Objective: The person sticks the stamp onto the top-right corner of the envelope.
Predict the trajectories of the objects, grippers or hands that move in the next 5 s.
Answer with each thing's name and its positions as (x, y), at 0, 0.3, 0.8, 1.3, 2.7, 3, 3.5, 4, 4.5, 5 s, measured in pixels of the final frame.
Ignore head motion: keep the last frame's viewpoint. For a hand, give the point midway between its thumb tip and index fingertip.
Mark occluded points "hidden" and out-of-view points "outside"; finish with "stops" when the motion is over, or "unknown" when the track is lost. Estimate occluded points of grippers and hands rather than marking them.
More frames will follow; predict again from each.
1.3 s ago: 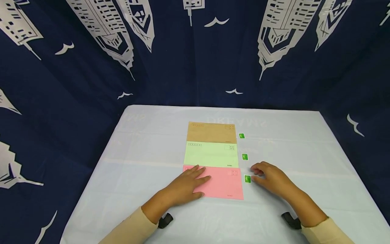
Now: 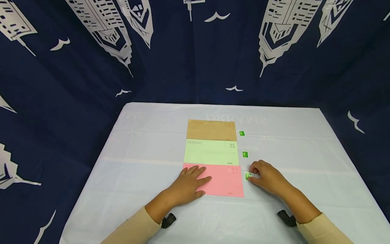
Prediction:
green postage stamp: (248, 176) (249, 176) (249, 174) (248, 173) (235, 171) (234, 171) (231, 170) stops
right hand: (254, 177) (255, 176) (257, 173) (256, 170) (242, 166) (240, 166) (238, 167) stops

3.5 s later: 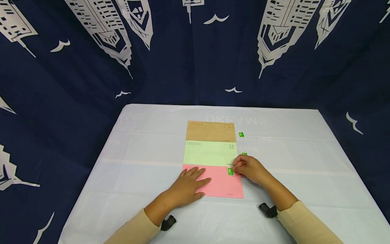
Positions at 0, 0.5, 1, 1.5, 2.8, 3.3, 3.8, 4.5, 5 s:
right hand: (237, 168) (236, 167) (236, 167) (235, 167) (237, 171) (236, 179) stops

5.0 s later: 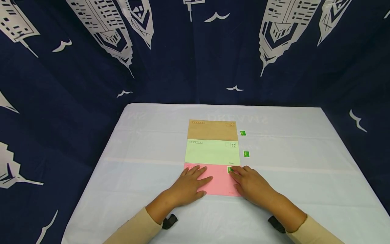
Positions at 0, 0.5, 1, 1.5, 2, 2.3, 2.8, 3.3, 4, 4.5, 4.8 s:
right hand: (237, 178) (237, 178) (236, 172) (235, 171) (235, 171) (236, 170) (236, 171) (236, 171) (235, 169) (240, 162) (243, 159)

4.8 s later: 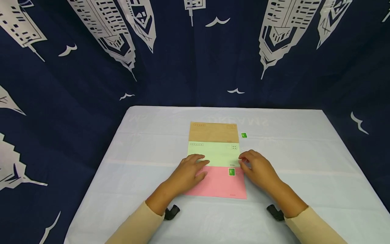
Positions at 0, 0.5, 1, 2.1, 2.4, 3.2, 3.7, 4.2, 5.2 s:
left hand: (212, 167) (212, 157) stops
right hand: (244, 161) (246, 157) (251, 153) (254, 154) stops

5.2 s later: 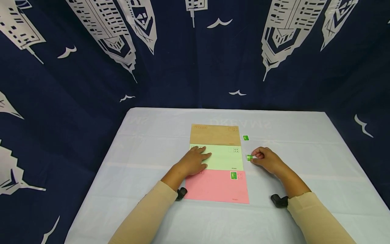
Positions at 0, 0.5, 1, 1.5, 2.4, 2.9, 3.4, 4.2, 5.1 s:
green postage stamp: (249, 158) (249, 158) (249, 158) (249, 157) (250, 155) (252, 154) (250, 153) (246, 149) (240, 147)
right hand: (256, 158) (255, 157) (255, 156) (256, 157) (257, 157) (258, 154) (256, 153) (253, 149) (247, 149)

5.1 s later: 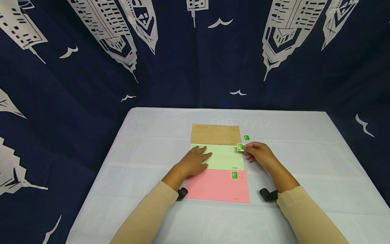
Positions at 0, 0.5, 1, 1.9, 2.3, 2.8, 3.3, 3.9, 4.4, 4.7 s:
green postage stamp: (241, 147) (239, 147) (237, 147) (234, 148) stops

